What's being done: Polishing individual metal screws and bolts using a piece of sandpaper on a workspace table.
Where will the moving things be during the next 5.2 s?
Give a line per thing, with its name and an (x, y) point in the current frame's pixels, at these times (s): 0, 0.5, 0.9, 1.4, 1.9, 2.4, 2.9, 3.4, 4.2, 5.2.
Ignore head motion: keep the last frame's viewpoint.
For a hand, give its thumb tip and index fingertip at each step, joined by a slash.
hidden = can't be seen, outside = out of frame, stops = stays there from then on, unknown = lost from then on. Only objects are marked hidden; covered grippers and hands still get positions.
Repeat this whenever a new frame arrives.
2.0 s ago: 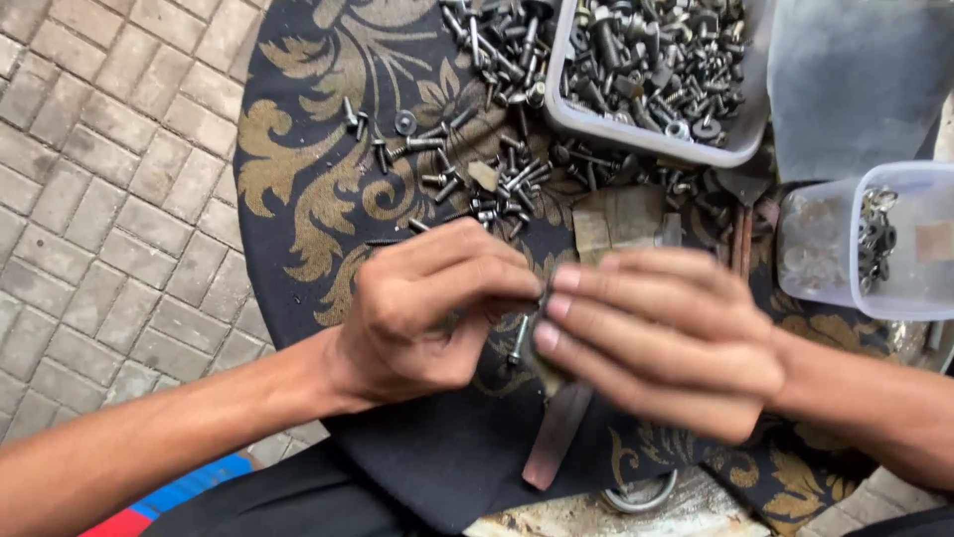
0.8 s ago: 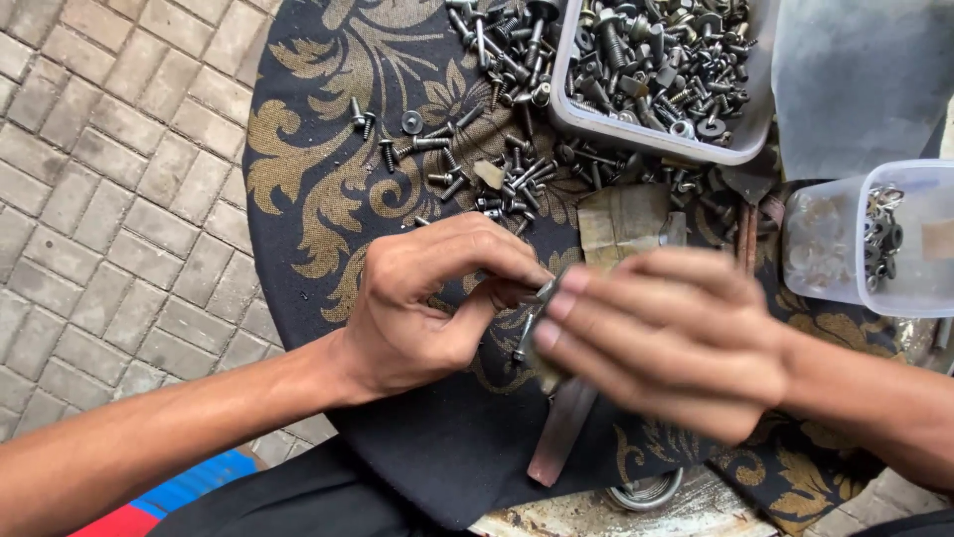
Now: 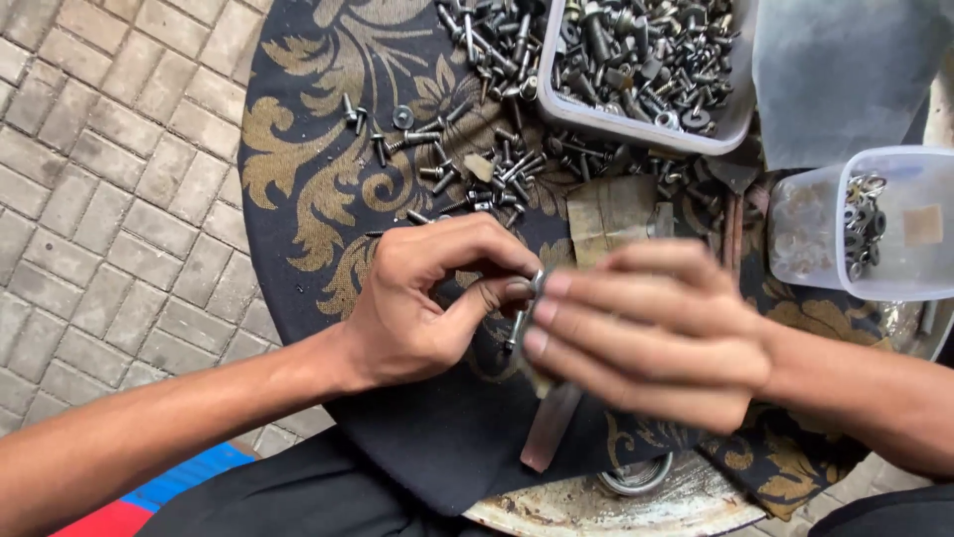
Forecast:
small metal screw: (534, 282) (541, 270) (546, 261) (538, 291) (530, 272) stops
small folded piece of sandpaper: (540, 343) (565, 259) (568, 235) (557, 268) (535, 300) (535, 283) (532, 302) (536, 307) (536, 310) (533, 300)
left hand: (523, 275)/(529, 280) (510, 259)/(535, 264) (534, 265)/(540, 255) (533, 279)/(535, 276) (526, 276)/(518, 271) (526, 270)/(524, 266) (524, 272)/(517, 268) (525, 277)/(520, 276) (523, 272)/(521, 272) (521, 275)/(513, 273)
right hand: (547, 364)/(522, 341) (596, 257)/(562, 251) (595, 226)/(566, 220) (584, 262)/(556, 249) (547, 309)/(539, 299) (578, 305)/(542, 274) (556, 313)/(538, 296) (576, 328)/(538, 301) (580, 337)/(538, 302) (546, 304)/(537, 290)

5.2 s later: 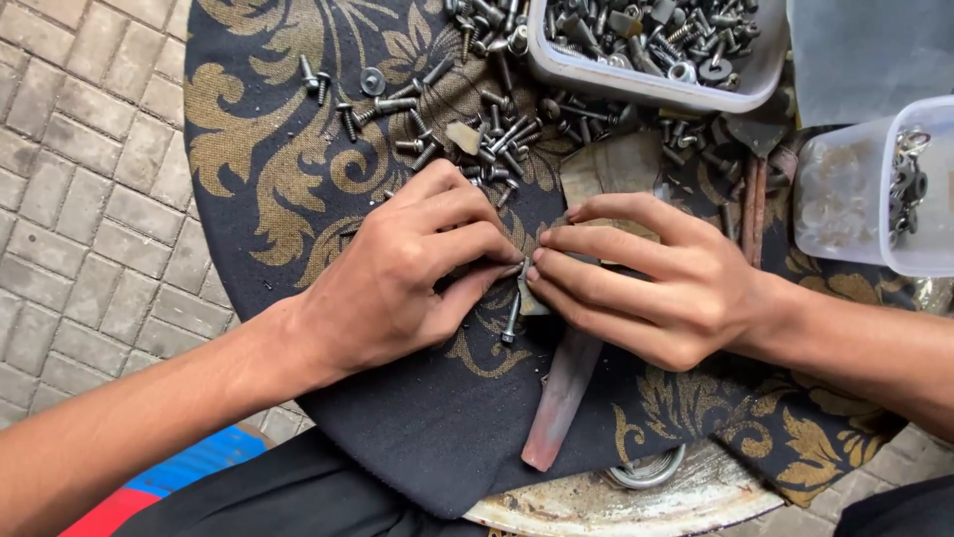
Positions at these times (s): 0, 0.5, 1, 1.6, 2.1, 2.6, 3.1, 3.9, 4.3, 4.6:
right hand: (546, 296)/(536, 279) (542, 280)/(532, 269) (548, 284)/(536, 276) (548, 279)/(532, 266) (532, 277)/(530, 276) (536, 286)/(531, 286) (535, 272)/(529, 274) (532, 274)/(533, 282) (532, 266)/(531, 277) (544, 268)/(537, 262)

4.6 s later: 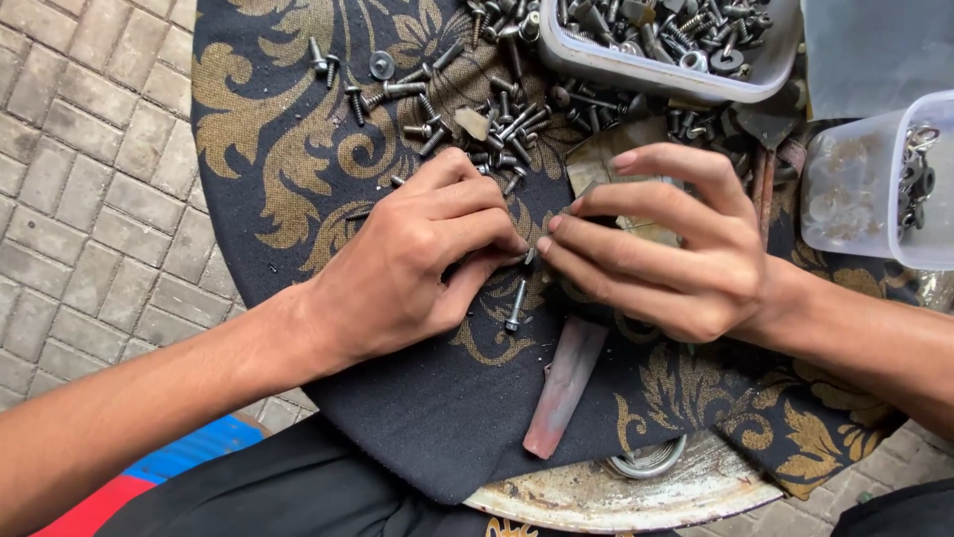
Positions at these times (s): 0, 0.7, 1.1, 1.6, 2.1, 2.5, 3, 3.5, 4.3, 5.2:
small metal screw: (528, 257) (531, 257) (537, 247) (548, 233) (543, 237) stops
small folded piece of sandpaper: (546, 263) (553, 292) (584, 234) (592, 206) (559, 253) (554, 245) (561, 237) (573, 234) stops
left hand: (514, 240)/(509, 254) (520, 240)/(516, 250) (531, 232)/(533, 235) (537, 224)/(545, 214) (537, 228)/(529, 218) (534, 227)/(529, 222) (538, 231)/(536, 227) stops
right hand: (554, 252)/(547, 246) (559, 286)/(542, 272) (631, 226)/(580, 211) (633, 197)/(588, 189) (569, 260)/(555, 248) (558, 253)/(550, 247) (586, 285)/(551, 259) (602, 285)/(556, 260) (584, 287)/(555, 262) (608, 264)/(556, 240)

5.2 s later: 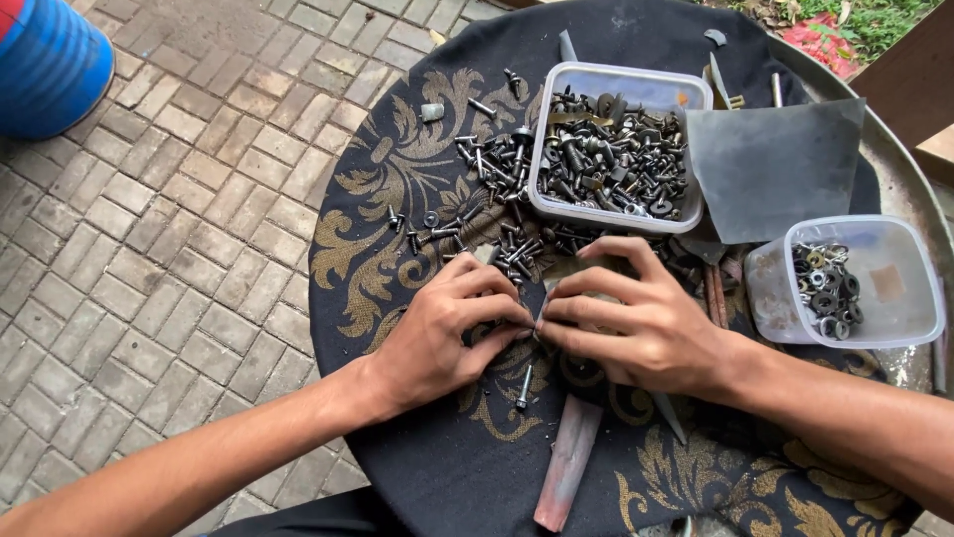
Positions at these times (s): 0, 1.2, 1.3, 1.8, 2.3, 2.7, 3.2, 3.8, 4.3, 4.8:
small folded piece of sandpaper: (544, 316) (549, 332) (549, 332) (550, 327) (547, 327) (546, 327) (544, 329) (548, 326) (548, 337) (547, 330)
right hand: (569, 340)/(538, 328) (559, 349)/(548, 343) (557, 353)/(549, 350) (561, 348)/(544, 337) (557, 361)/(541, 350) (565, 361)/(545, 349) (566, 354)/(549, 338) (561, 350)/(552, 339) (554, 357)/(547, 347) (562, 360)/(542, 348)

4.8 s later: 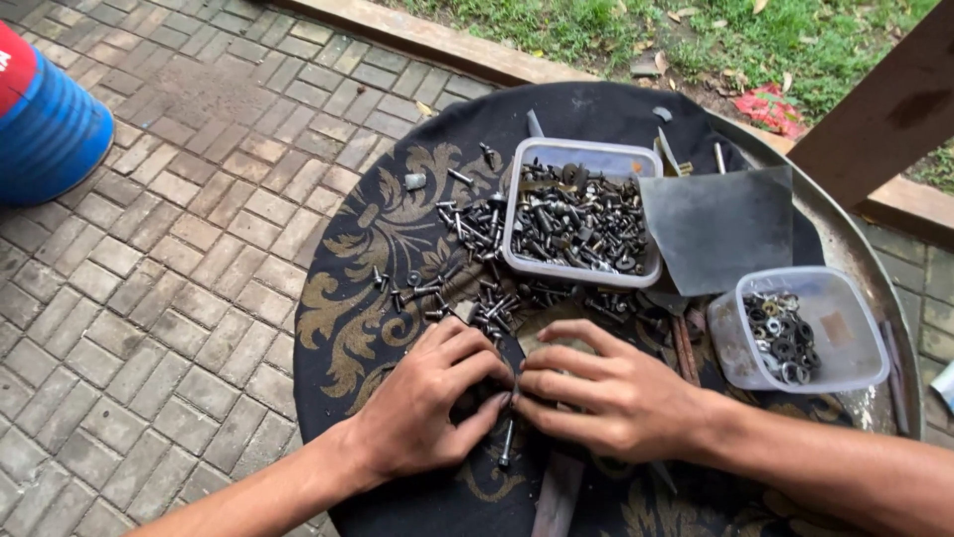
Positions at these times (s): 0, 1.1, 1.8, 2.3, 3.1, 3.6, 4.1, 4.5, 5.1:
small folded piece of sandpaper: (522, 385) (515, 392) (522, 404) (521, 404) (528, 395) (528, 394) (523, 391) (522, 375) (520, 380)
right hand: (537, 415)/(519, 403) (530, 409)/(514, 395) (542, 418)/(512, 401) (534, 419)/(514, 404) (548, 415)/(531, 398) (542, 411)/(539, 403) (541, 416)/(526, 402) (530, 420)/(522, 407) (529, 384)/(523, 379)

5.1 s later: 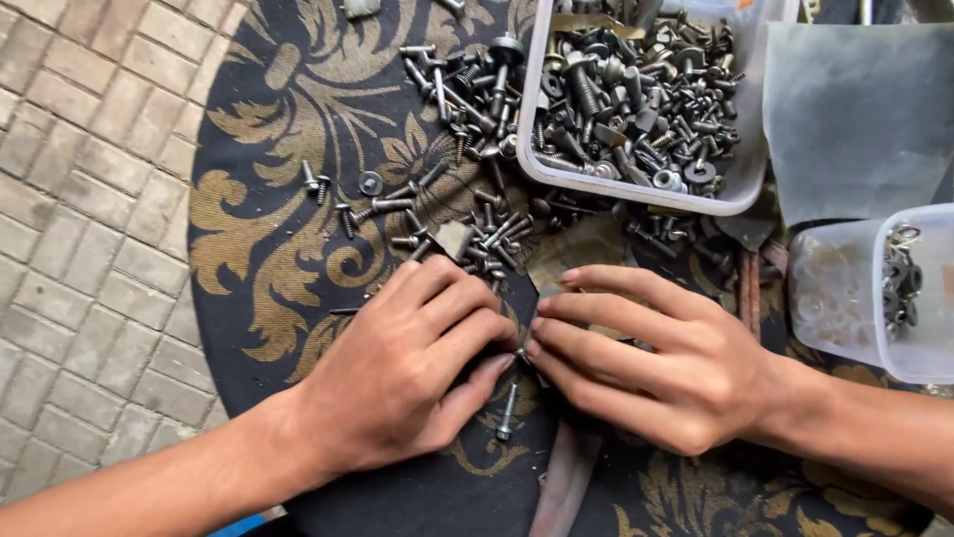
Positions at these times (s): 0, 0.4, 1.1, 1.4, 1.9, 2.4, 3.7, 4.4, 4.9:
small folded piece of sandpaper: (535, 362) (528, 352) (534, 410) (540, 391) (554, 369) (551, 388) (544, 393) (542, 396) (549, 399)
left hand: (515, 354)/(503, 337) (508, 357)/(502, 339) (513, 368)/(507, 351) (512, 368)/(507, 348) (517, 367)/(511, 350) (516, 369)/(513, 352) (513, 367)/(506, 350) (513, 367)/(506, 354) (519, 371)/(512, 356)
right hand: (551, 374)/(538, 357) (545, 422)/(522, 388) (546, 464)/(519, 427) (564, 445)/(528, 403) (579, 451)/(552, 403) (581, 455)/(550, 400) (573, 447)/(538, 403) (573, 446)/(533, 398) (592, 469)/(544, 399)

